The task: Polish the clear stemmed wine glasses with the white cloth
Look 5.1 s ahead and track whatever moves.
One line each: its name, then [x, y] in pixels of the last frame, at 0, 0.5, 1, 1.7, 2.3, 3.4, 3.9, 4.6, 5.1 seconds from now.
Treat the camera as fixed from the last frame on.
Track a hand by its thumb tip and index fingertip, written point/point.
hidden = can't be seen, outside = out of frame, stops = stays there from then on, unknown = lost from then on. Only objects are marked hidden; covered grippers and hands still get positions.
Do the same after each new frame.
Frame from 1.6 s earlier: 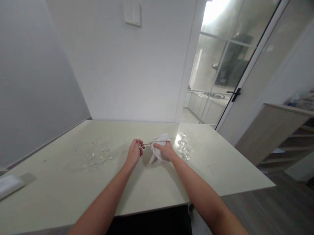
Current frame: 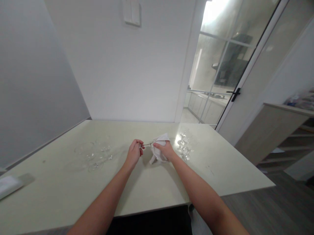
white cloth: [160, 149] [160, 149] [160, 150] [160, 149] [160, 149] [158, 153] [158, 155] [159, 151] [157, 156]
clear stemmed wine glass: [153, 144] [153, 144] [153, 144] [153, 144] [153, 144] [152, 145] [151, 148] [152, 148] [152, 151]
left hand: [140, 144]/[142, 143] [140, 144]/[142, 144] [140, 145]/[142, 144] [140, 144]/[142, 144] [140, 143]/[142, 143] [143, 141]/[144, 143] [143, 141]/[146, 146] [147, 144]/[146, 148] [143, 143]/[144, 146]
right hand: [154, 144]/[157, 140] [154, 144]/[158, 139] [154, 144]/[157, 140] [154, 143]/[157, 140] [154, 143]/[157, 140] [154, 144]/[156, 141] [155, 142]/[156, 143] [160, 138]/[160, 139] [153, 151]/[153, 148]

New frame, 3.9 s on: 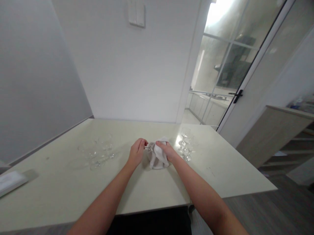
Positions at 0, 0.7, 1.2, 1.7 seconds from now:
left hand: [145, 141]/[147, 146] [149, 144]/[147, 148] [145, 143]/[145, 146] [140, 143]/[140, 143]
right hand: [157, 142]/[157, 143] [162, 138]/[161, 139] [155, 151]/[154, 148] [164, 137]/[159, 140]

